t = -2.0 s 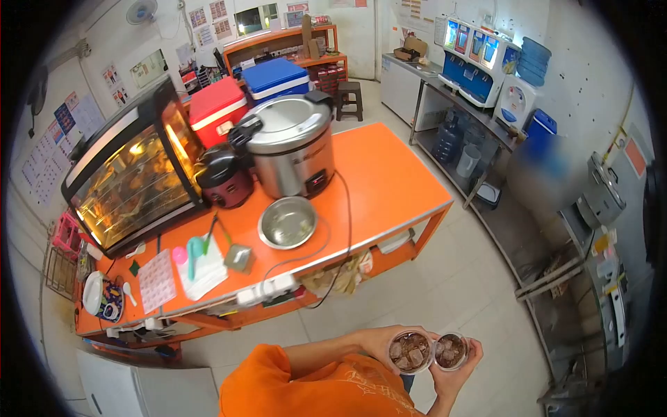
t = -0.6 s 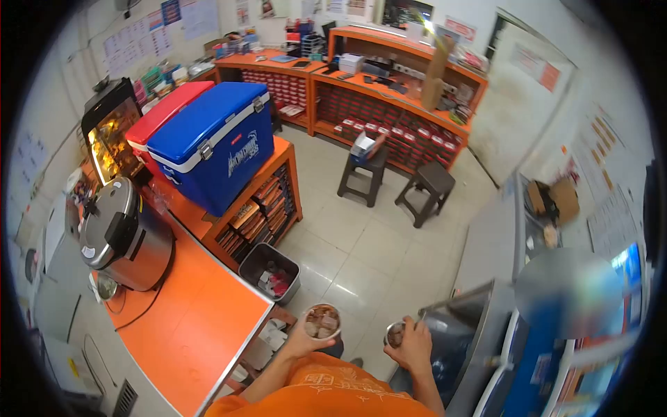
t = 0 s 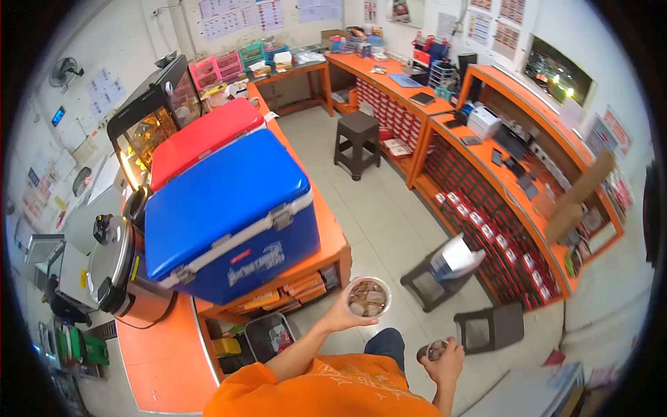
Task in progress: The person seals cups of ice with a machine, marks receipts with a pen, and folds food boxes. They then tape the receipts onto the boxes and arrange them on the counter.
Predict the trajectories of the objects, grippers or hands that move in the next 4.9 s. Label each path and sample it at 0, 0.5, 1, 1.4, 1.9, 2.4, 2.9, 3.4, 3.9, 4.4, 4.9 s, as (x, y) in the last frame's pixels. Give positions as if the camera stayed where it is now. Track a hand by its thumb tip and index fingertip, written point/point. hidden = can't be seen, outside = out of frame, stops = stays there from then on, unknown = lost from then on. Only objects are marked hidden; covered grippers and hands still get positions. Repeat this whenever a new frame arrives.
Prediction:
large plastic cup of iced drink: (367, 298) (377, 148) (356, 88) (358, 74) (372, 70) (380, 68) stops
small plastic cup of iced drink: (435, 351) (451, 173) (411, 109) (403, 81) (410, 54) (414, 64) (410, 66) (410, 66) (410, 66) hidden hidden
cup sealer's lever with black grip: hidden hidden hidden hidden (450, 37) (450, 37) hidden hidden hidden hidden (428, 65)
sealing film roll with red holders: hidden hidden hidden hidden (424, 42) (424, 42) (419, 41) (438, 41) (429, 43) stops
left hand: (378, 320)/(372, 279) (389, 155)/(372, 144) (364, 90)/(353, 90) (364, 75)/(355, 76) (377, 72)/(369, 69) (384, 70)/(381, 67) (385, 71)/(381, 68) (401, 72)/(400, 74) (407, 74)/(408, 75) (421, 72)/(422, 73) (420, 72)/(421, 74)
right hand: (423, 355)/(447, 336) (446, 179)/(455, 162) (408, 111)/(415, 104) (401, 83)/(407, 77) (407, 56)/(414, 52) (410, 65)/(420, 64) (419, 48)/(417, 38) (437, 38)/(441, 35) (431, 40)/(437, 35) (457, 34)/(458, 36) (420, 60)/(421, 64)

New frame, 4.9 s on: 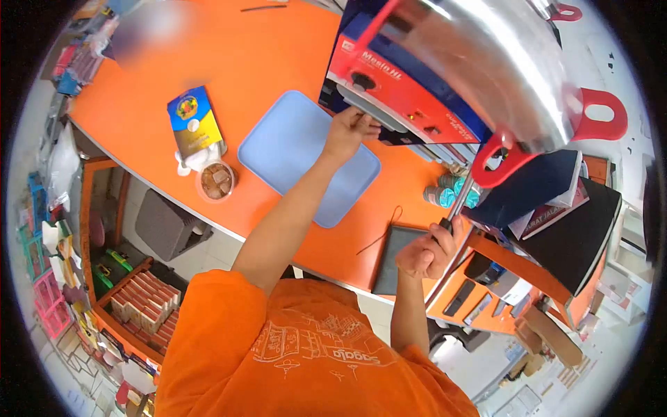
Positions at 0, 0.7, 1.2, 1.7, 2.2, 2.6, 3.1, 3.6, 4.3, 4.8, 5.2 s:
cup sealer's sliding metal tray: (369, 108) (378, 106) (375, 117) (365, 116) hidden hidden hidden hidden (374, 110) (341, 152) (321, 152)
cup sealer's lever with black grip: (453, 212) (463, 207) (465, 207) (464, 214) (499, 226) (535, 234) hidden (449, 216) (587, 174) hidden hidden
left hand: (368, 108)/(372, 108) (375, 86)/(381, 83) (402, 96)/(402, 91) (389, 98)/(390, 95) (388, 98)/(389, 94) (385, 98)/(385, 94) (384, 89)/(385, 85) (366, 111)/(370, 103) (372, 98)/(370, 105) (325, 172)/(329, 166) (294, 143)/(322, 140)
right hand: (430, 253)/(424, 236) (436, 249)/(429, 231) (444, 244)/(430, 238) (457, 245)/(437, 238) (517, 267)/(502, 240) (536, 251)/(543, 248) unknown

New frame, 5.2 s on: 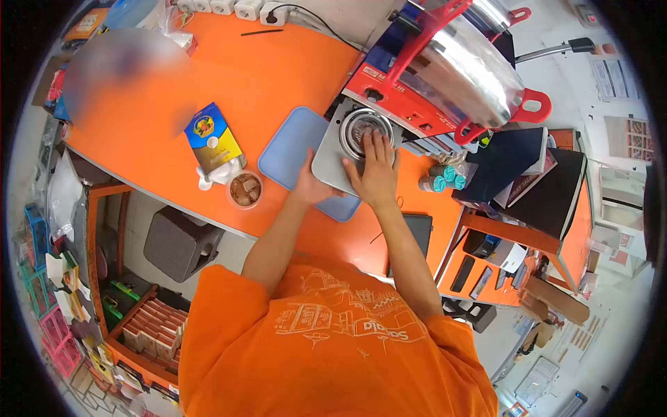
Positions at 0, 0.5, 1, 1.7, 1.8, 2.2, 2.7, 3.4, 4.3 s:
large plastic cup of iced drink: (245, 190) (245, 190) (249, 190) (377, 136) (371, 135) (372, 128) stops
small plastic cup of iced drink: (366, 133) (393, 173) (375, 226) stops
cup sealer's sliding metal tray: (349, 152) (339, 156) (339, 156) (339, 156) (339, 156) (348, 155) (347, 156) (373, 115) (360, 115)
cup sealer's lever with black grip: (563, 48) (563, 48) (563, 48) (563, 48) (563, 48) (563, 48) (573, 61) (587, 83) (453, 185)
sealing film roll with red holders: (467, 73) (467, 73) (467, 73) (467, 73) (467, 73) (465, 71) (456, 61) (469, 72) (469, 72)
left hand: (319, 149)/(343, 145) (322, 189)/(325, 185) (263, 189)/(238, 178) (350, 152)/(332, 119) (334, 166)/(311, 139) (342, 193)/(342, 186) (343, 191)/(346, 182) (373, 122)/(376, 118) (375, 117)/(371, 112)
right hand: (346, 158)/(369, 131) (377, 179)/(397, 167) (353, 232)/(371, 211) (354, 143)/(384, 132) (351, 141)/(378, 133) (400, 84)/(439, 39) (442, 68)/(453, 16) (597, 74)/(582, 72) (443, 221)/(432, 208)

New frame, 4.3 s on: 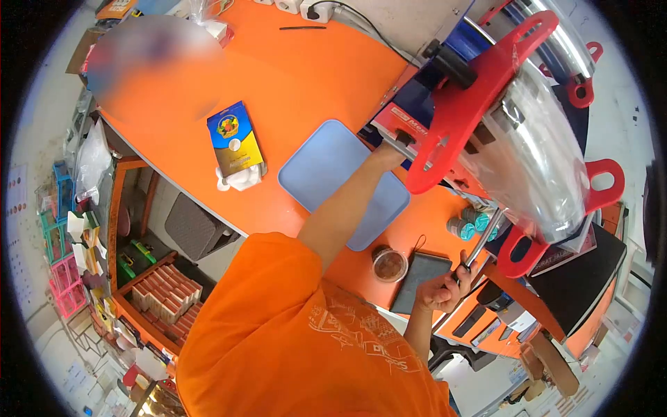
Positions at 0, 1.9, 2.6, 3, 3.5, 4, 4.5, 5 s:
large plastic cup of iced drink: (403, 163) (403, 163) (403, 163) (403, 163) (395, 169) (423, 247) (429, 309) (261, 317)
small plastic cup of iced drink: (389, 264) (389, 264) (389, 264) (389, 264) (389, 264) (389, 264) (394, 266) (236, 311)
cup sealer's sliding metal tray: (395, 142) hidden (404, 151) (388, 178) (368, 189) (378, 187) (380, 193) (380, 193)
cup sealer's lever with black grip: (474, 253) (465, 266) (587, 280) hidden hidden hidden hidden hidden
left hand: (413, 146)/(411, 138) (392, 150)/(400, 148) (406, 141)/(404, 137) (372, 181)/(374, 174) (329, 158)/(371, 163) (340, 193)/(348, 190) (401, 277)/(402, 251) (245, 325)/(225, 302)
right hand: (448, 295)/(443, 275) (446, 291)/(438, 280) (612, 309)/(603, 290) (432, 239)/(450, 230) (373, 195)/(398, 171) (399, 262)/(440, 260) (415, 326)/(452, 301) (251, 333)/(254, 325)

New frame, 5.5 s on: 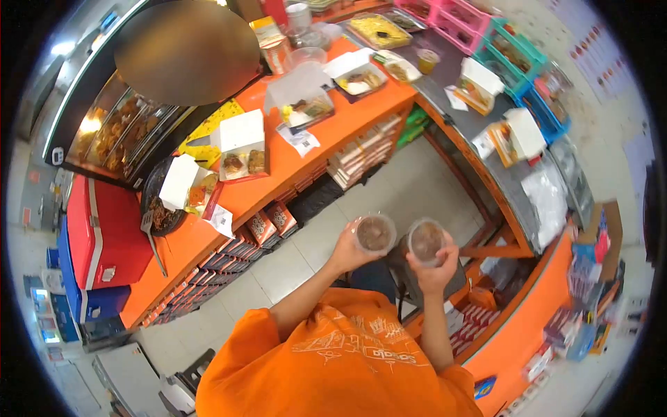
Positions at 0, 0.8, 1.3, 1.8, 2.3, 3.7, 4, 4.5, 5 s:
large plastic cup of iced drink: (427, 242) (231, 203) (179, 222) stops
small plastic cup of iced drink: (374, 234) (208, 249) (163, 241) stops
black pen: hidden hidden hidden hidden hidden (495, 146) (493, 150) (473, 101) (465, 104)
left hand: (385, 251)/(377, 218) (218, 235)/(200, 243) (169, 235)/(156, 236) (235, 292)/(226, 289) (263, 139)/(252, 123) (482, 139)/(491, 125) (482, 140)/(491, 126) (452, 99)/(450, 86) (454, 102)/(452, 87)
right hand: (412, 251)/(440, 249) (236, 214)/(237, 194) (183, 229)/(178, 218) (192, 159)/(199, 158) (277, 115)/(278, 119) (492, 138)/(493, 140) (489, 142)/(491, 145) (467, 94)/(469, 97) (458, 99)/(461, 100)

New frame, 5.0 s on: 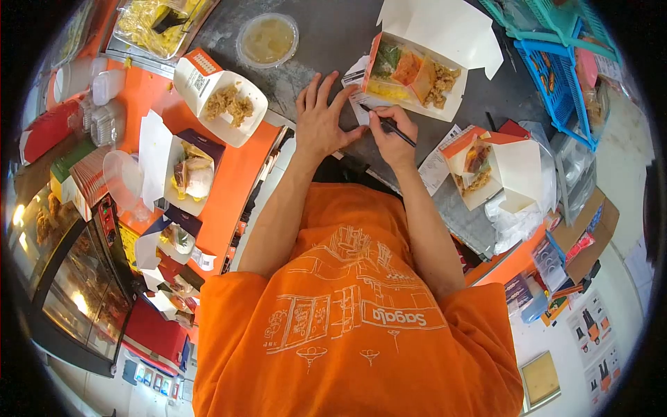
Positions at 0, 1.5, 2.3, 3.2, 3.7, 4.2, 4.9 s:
black pen: (390, 125) (475, 81) (205, 260) (199, 310) (190, 303) (196, 303) (196, 303)
left hand: (362, 123)/(356, 85) (317, 153)/(296, 139) (203, 265)/(185, 264) (206, 312)/(200, 316) (205, 310)/(194, 311) stops
right hand: (372, 111)/(380, 112) (464, 65)/(456, 79) (198, 263)/(198, 261) (199, 313)/(197, 311) (191, 306)/(191, 304) (197, 305)/(196, 303) (198, 304)/(197, 304)

